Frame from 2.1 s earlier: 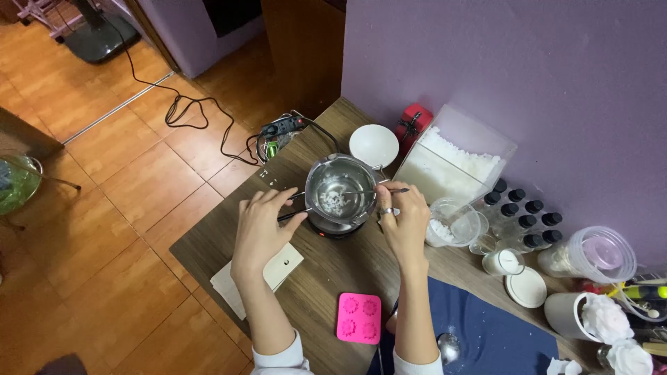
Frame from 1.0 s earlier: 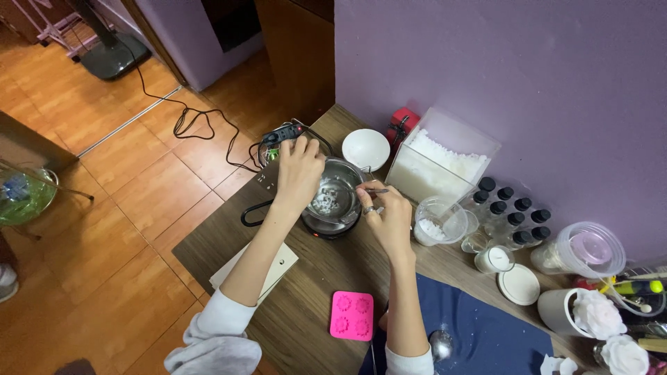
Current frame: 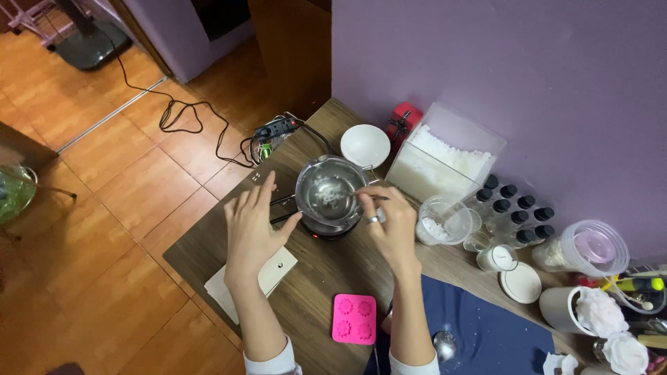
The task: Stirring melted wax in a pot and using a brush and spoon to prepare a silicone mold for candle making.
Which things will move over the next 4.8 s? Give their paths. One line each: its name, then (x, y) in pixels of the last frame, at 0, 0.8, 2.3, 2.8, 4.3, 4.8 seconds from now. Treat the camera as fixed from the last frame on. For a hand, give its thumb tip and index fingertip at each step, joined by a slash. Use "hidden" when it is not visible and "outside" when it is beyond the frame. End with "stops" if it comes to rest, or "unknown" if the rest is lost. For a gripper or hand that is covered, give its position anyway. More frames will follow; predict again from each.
steel melting pot with black handle: (330, 191) (329, 193) (330, 190) (330, 189) (327, 188) (319, 179)
thin metal stirring spoon: (357, 195) (365, 198) (349, 200) (344, 200) (357, 193) (339, 195)
left hand: (298, 217)/(273, 175) (289, 222)/(279, 202) (294, 219)/(285, 195) (293, 219)/(284, 194) (285, 214)/(279, 190) (280, 206)/(273, 183)
right hand: (362, 191)/(359, 203) (371, 196)/(366, 202) (352, 201)/(350, 203) (347, 200)/(345, 201) (364, 193)/(362, 192) (346, 193)/(340, 190)

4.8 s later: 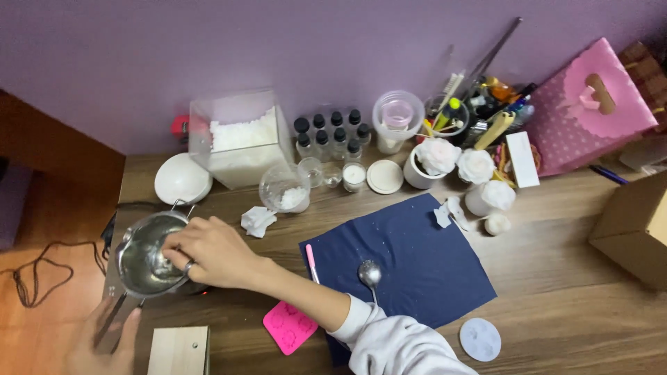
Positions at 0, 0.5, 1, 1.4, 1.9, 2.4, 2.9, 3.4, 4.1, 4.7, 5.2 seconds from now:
thin metal stirring spoon: (167, 260) (168, 264) (177, 258) (167, 254) (173, 263) (167, 266) (182, 260) (178, 262) (169, 260) (182, 255) (169, 260)
left hand: (136, 311)/(111, 298) (141, 314)/(113, 303) (145, 321)/(109, 310) (146, 316)/(118, 305) (143, 316)/(116, 304) stops
right hand: (168, 255)/(167, 253) (166, 264)/(169, 261) (172, 254)/(181, 255) (169, 252)/(174, 254) (172, 260)/(181, 264) (166, 264)/(175, 265) (177, 252)/(188, 254) (172, 253)/(187, 257) (165, 259)/(175, 260) (176, 244)/(193, 250) (166, 254)/(180, 260)

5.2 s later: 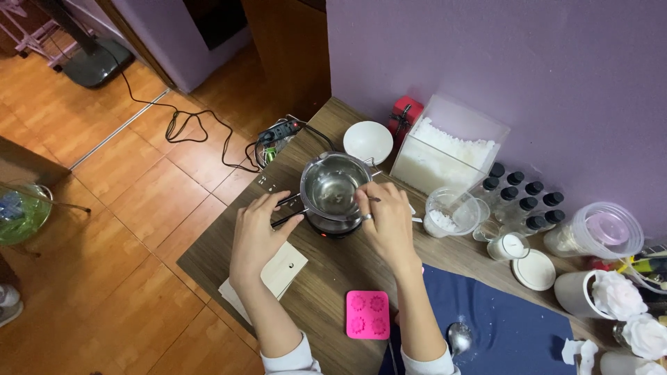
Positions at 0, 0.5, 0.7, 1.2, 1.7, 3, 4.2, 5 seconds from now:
thin metal stirring spoon: (355, 196) (357, 203) (359, 189) (356, 189) (359, 189) (364, 187) (351, 204) (372, 211)
right hand: (360, 191)/(358, 202) (364, 193)/(362, 205) (364, 190)/(362, 197) (361, 191)/(358, 196) (362, 193)/(360, 197) (368, 189)/(366, 195) (350, 199)/(351, 205) (383, 208)/(383, 219)

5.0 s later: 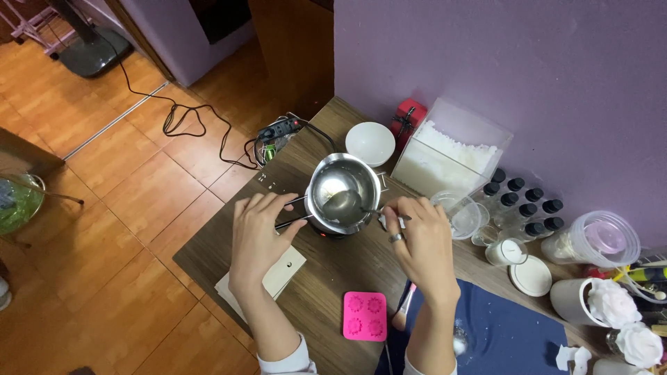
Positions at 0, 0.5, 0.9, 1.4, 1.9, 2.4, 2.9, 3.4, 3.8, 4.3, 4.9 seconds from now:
thin metal stirring spoon: (376, 211) (377, 212) (366, 204) (358, 204) (364, 199) (369, 199) (359, 206) (363, 203) (374, 197) (394, 189) (387, 198)
left hand: (304, 225)/(297, 199) (304, 224)/(296, 198) (300, 217)/(290, 195) (299, 221)/(292, 200) (300, 223)/(293, 202) (299, 222)/(290, 200) (299, 227)/(289, 199) (299, 224)/(291, 200) (304, 215)/(289, 188) (304, 193)/(307, 192) (304, 200)/(299, 188)
right hand: (388, 209)/(387, 220) (383, 209)/(384, 221) (373, 197)/(371, 206) (360, 199)/(361, 207) (369, 192)/(365, 205) (375, 191)/(371, 203) (363, 198)/(358, 212) (369, 194)/(363, 207) (382, 189)/(372, 200) (408, 188)/(398, 191) (392, 191)/(382, 198)

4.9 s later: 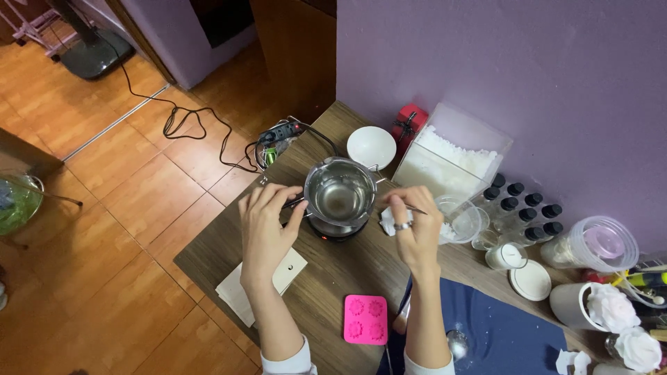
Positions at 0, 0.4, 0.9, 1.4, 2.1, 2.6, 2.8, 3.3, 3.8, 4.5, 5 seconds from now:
thin metal stirring spoon: (389, 201) (380, 198) (360, 201) (366, 207) (371, 197) (378, 200) (366, 200) (375, 204) (381, 211) (376, 201) (369, 209)
left hand: (306, 202)/(301, 191) (311, 212)/(296, 187) (307, 226)/(292, 188) (300, 223)/(293, 189) (303, 219)/(291, 189) (301, 225)/(291, 193) (303, 225)/(292, 194) (332, 272)/(312, 249) (347, 246)/(293, 215) (346, 257)/(289, 220) (312, 232)/(287, 197)
right hand: (394, 194)/(383, 201) (390, 193)/(378, 202) (363, 197)/(359, 204) (373, 198)/(367, 208) (377, 195)/(370, 201) (385, 188)/(379, 204) (369, 194)/(365, 204) (379, 196)/(379, 209) (387, 202)/(383, 214) (384, 196)/(377, 203) (378, 204)/(376, 213)

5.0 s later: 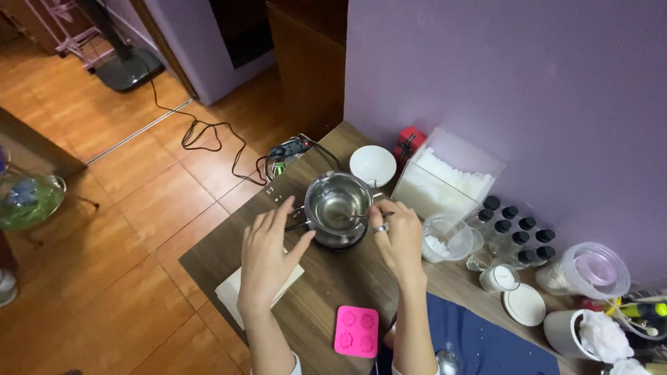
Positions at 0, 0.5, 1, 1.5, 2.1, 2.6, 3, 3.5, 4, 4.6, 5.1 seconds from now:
thin metal stirring spoon: (367, 216) (377, 209) (371, 212) (374, 207) (361, 204) (364, 209) (367, 201) (363, 204) (363, 205) (373, 206) (374, 204)
left hand: (313, 232)/(292, 198) (300, 232)/(280, 197) (307, 228)/(292, 201) (308, 224)/(299, 202) (308, 224)/(299, 204) (307, 225)/(298, 205) (307, 225)/(298, 205) (306, 225)/(299, 206) (307, 225)/(299, 206) (312, 238)/(299, 222) (312, 242)/(301, 235)
right hand: (375, 210)/(374, 219) (383, 198)/(378, 208) (376, 201)/(374, 215) (381, 197)/(377, 211) (363, 201)/(359, 213) (365, 203)/(361, 214) (374, 193)/(366, 209) (368, 198)/(363, 212) (365, 198)/(359, 210) (380, 199)/(374, 207) (381, 201)/(378, 206)

